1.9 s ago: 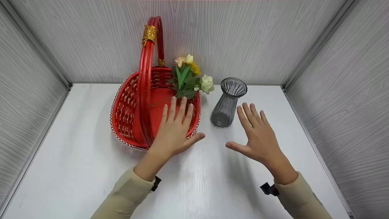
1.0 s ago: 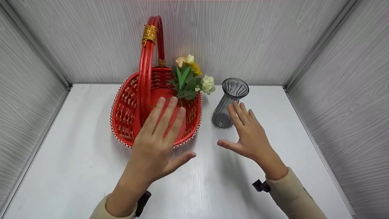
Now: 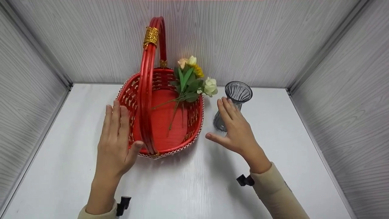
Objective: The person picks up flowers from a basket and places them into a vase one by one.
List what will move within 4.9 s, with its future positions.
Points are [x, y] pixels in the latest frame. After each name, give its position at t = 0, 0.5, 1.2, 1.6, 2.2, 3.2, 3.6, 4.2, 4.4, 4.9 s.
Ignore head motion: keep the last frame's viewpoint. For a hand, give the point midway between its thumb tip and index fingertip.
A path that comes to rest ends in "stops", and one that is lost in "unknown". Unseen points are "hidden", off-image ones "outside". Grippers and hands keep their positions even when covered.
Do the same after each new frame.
left hand: [132, 122] [138, 124] stops
right hand: [211, 116] [200, 112] [180, 103] [181, 98] [178, 97] [171, 98] [171, 99] [171, 97] [171, 96] [172, 94]

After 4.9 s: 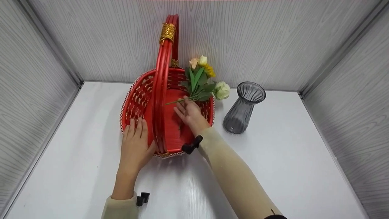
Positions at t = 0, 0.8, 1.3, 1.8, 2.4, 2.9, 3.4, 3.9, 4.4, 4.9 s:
white rose with leafy stem: [205, 96] [205, 91] [208, 86] [217, 76] [226, 68] [257, 55] [271, 54] [277, 57] [274, 63] [281, 54]
right hand: [182, 94] [190, 91] [193, 91] [202, 91] [213, 83] [237, 73] [251, 71] [258, 72] [259, 70] [262, 69]

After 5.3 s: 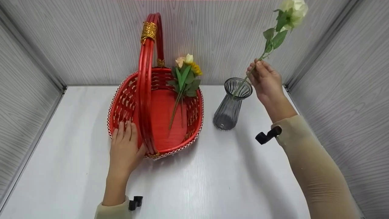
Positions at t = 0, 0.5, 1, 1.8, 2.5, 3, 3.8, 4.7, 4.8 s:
white rose with leafy stem: [272, 44] [279, 41] [281, 42] [264, 47] [250, 49] [246, 52] [235, 76] [240, 74] [240, 74]
right hand: [253, 60] [258, 56] [258, 59] [247, 66] [240, 69] [237, 75] [239, 79] [222, 81] [216, 82]

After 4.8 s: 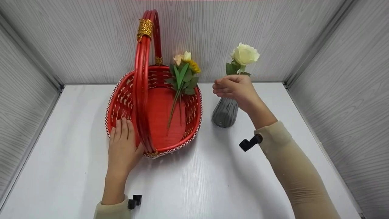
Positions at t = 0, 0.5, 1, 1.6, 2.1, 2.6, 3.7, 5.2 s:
right hand: [214, 79] [196, 86] [185, 93] [175, 95] [174, 97] [175, 96] [174, 100] [172, 99]

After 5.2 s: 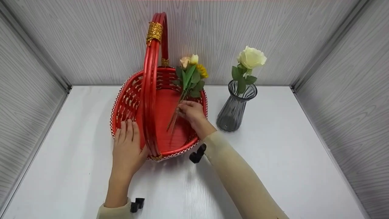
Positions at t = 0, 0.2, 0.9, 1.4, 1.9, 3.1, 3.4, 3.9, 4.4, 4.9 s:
yellow sunflower with leafy stem: [198, 78] [198, 79] [199, 76] [198, 75] [195, 72] [193, 70] [195, 70] [202, 71] [210, 68] [221, 67]
right hand: [177, 101] [177, 101] [178, 100] [177, 101] [178, 99] [180, 96] [184, 97] [190, 96] [195, 96] [204, 96]

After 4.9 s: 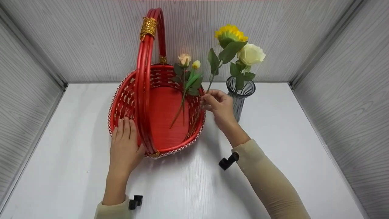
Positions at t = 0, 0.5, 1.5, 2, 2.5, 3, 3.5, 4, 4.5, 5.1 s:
yellow sunflower with leafy stem: [219, 64] [228, 63] [251, 62] [260, 62] [271, 62] [292, 60] [306, 58] [297, 51] [271, 49] [246, 47]
right hand: [203, 93] [209, 91] [226, 87] [236, 86] [246, 85] [260, 78] [272, 69] [262, 72] [245, 76] [239, 77]

